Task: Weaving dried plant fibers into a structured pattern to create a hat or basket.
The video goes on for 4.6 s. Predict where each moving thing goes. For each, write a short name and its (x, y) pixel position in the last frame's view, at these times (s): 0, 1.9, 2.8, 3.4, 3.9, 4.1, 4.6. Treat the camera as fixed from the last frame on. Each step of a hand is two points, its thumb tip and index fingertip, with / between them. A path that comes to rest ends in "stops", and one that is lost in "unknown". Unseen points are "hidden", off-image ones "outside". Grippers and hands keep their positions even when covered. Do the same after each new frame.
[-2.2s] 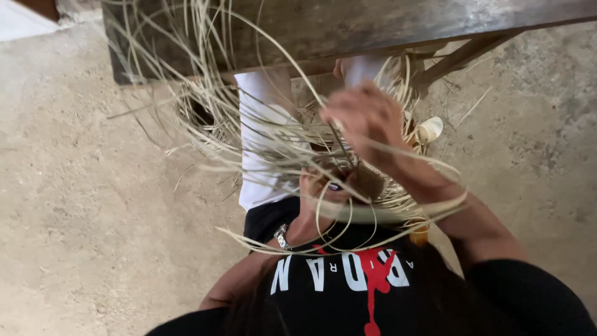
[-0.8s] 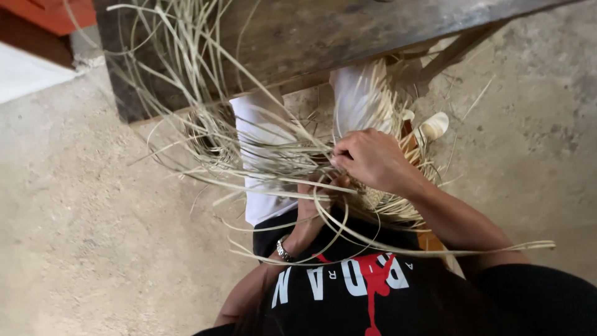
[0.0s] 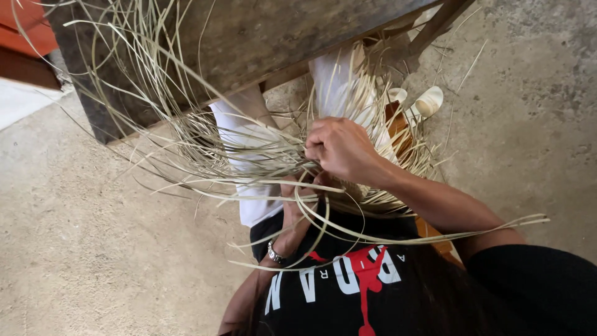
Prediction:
partly woven straw piece with loose fiber ends: (345, 171) (356, 160) (339, 155) (316, 151) (316, 154) (309, 153) (319, 144)
left hand: (327, 183)/(328, 186) (345, 171)/(343, 175) (331, 149)/(319, 149) (136, 77)/(130, 89) (147, 154)/(134, 150) (263, 169)/(268, 167) (300, 159)/(304, 165)
right hand: (306, 156)/(315, 159) (350, 187)/(343, 191) (315, 202)/(323, 201) (422, 214)/(418, 208) (364, 175)/(378, 152) (311, 201)/(328, 185) (312, 177)/(334, 183)

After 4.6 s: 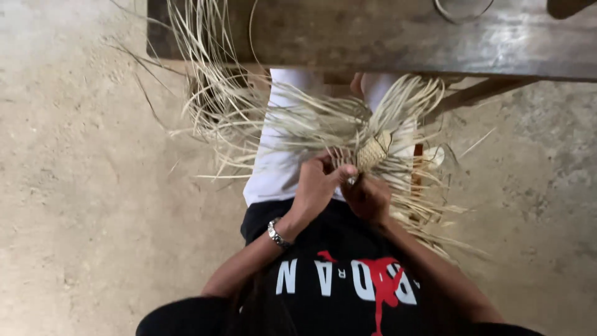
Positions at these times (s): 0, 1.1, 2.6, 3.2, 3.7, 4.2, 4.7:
left hand: (356, 160)/(347, 168) (354, 150)/(361, 134) outside (248, 105)/(245, 101) (346, 161)/(327, 157) (332, 161)/(330, 163) (339, 160)/(341, 156)
right hand: (341, 182)/(359, 196) (356, 153)/(358, 153) (339, 200)/(351, 205) (344, 196)/(356, 205) (341, 195)/(350, 202) (349, 194)/(356, 204) (369, 201)/(384, 195)

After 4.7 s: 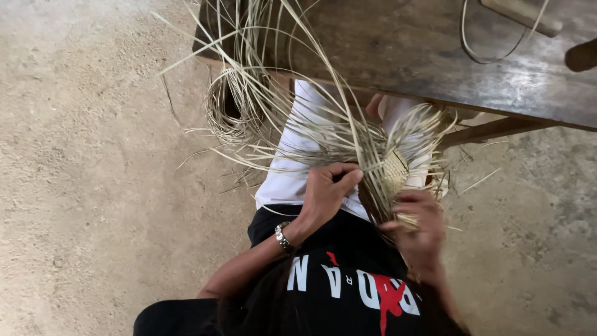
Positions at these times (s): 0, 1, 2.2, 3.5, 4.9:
partly woven straw piece with loose fiber ends: (387, 173) (403, 191) (392, 187) stops
left hand: (360, 170)/(361, 167) (380, 190)/(380, 187) (369, 182)/(373, 182) (372, 183)/(376, 189) (369, 181)/(374, 182)
right hand: (384, 214)/(398, 210) (540, 76)/(520, 87) (372, 188)/(380, 182) (375, 196)/(377, 203) (373, 202)/(376, 195)

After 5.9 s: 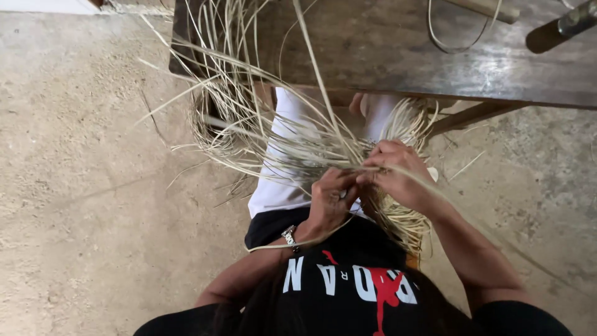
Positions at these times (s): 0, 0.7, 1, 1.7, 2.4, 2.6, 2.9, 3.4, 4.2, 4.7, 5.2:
partly woven straw piece with loose fiber ends: (378, 179) (383, 182) (384, 186) (382, 190) (388, 188) (383, 192) (384, 193) (387, 195) (385, 190) (382, 187) (391, 181)
left hand: (360, 176)/(364, 176) (363, 178)/(363, 181) (360, 177)/(354, 190) (357, 175)/(358, 183) (370, 180)/(366, 184) (355, 178)/(356, 182) (366, 180)/(364, 183) (372, 185)/(365, 192) (372, 189)/(372, 190) (366, 185)/(359, 192) (375, 178)/(350, 187)
right hand: (356, 180)/(362, 171) (371, 162)/(371, 166) (362, 154)/(363, 147) (378, 187)/(374, 188) (374, 169)/(381, 171) (377, 184)/(377, 181) (380, 193)/(378, 190) (378, 173)/(376, 176) (370, 166)/(372, 167) (373, 176)/(378, 175) (355, 230)/(374, 184)

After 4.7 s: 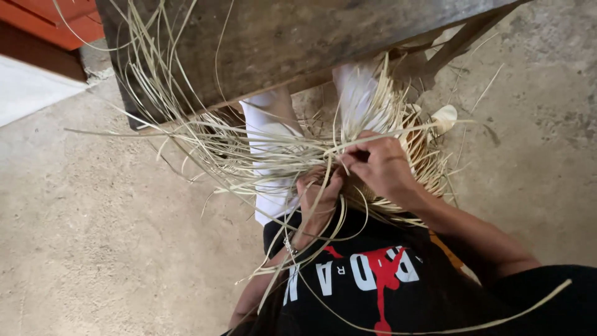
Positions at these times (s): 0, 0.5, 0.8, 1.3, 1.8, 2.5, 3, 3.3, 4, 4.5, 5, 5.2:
partly woven straw piece with loose fiber ends: (357, 168) (359, 162) (362, 158) (364, 168) (363, 164) (364, 164) (359, 160) (360, 160) (365, 163) (357, 154) (361, 158) (363, 159)
left hand: (343, 171)/(339, 180) (341, 166)/(319, 183) (343, 163)/(338, 159) (222, 115)/(228, 120) (120, 101)/(113, 112) (353, 160)/(354, 165) (348, 156)/(344, 156) (349, 161)/(346, 160) (347, 151)/(340, 159) (327, 139)/(320, 142) (209, 86)/(174, 91) (276, 186)/(270, 194)
right hand: (342, 162)/(348, 159) (341, 222)/(343, 171) (335, 201)/(328, 195) (374, 231)/(378, 229) (468, 229)/(480, 218) (357, 153)/(353, 153) (352, 150)/(351, 150) (353, 151)/(353, 153) (257, 305)/(244, 310) (348, 205)/(355, 195) (351, 203)/(365, 211) (352, 200)/(365, 209)

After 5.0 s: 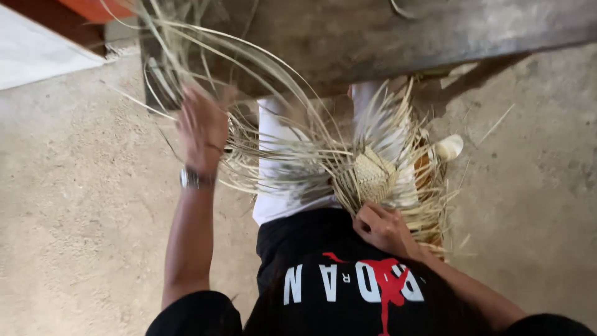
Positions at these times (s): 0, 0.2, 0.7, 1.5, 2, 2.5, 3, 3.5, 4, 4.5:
partly woven straw piece with loose fiber ends: (369, 175) (370, 177) (370, 175) (365, 177) (361, 177) (357, 187) (362, 192) (359, 190) (363, 185) (366, 183)
left hand: (232, 83)/(197, 83) (281, 190)/(274, 197) (338, 167)/(332, 165) (333, 184)/(330, 185) (332, 184)/(336, 183) (340, 193)/(344, 192) (342, 192)/(344, 197) (338, 188)/(345, 188) (334, 183)/(337, 176) (347, 191)/(350, 190)
right hand: (352, 218)/(365, 228) (354, 215)/(365, 226) (353, 218)/(363, 226) (355, 217)/(362, 229) (384, 197)/(389, 196) (356, 191)/(334, 201) (374, 182)/(350, 163) (333, 191)/(330, 184) (345, 200)/(339, 201) (349, 209)/(349, 207)

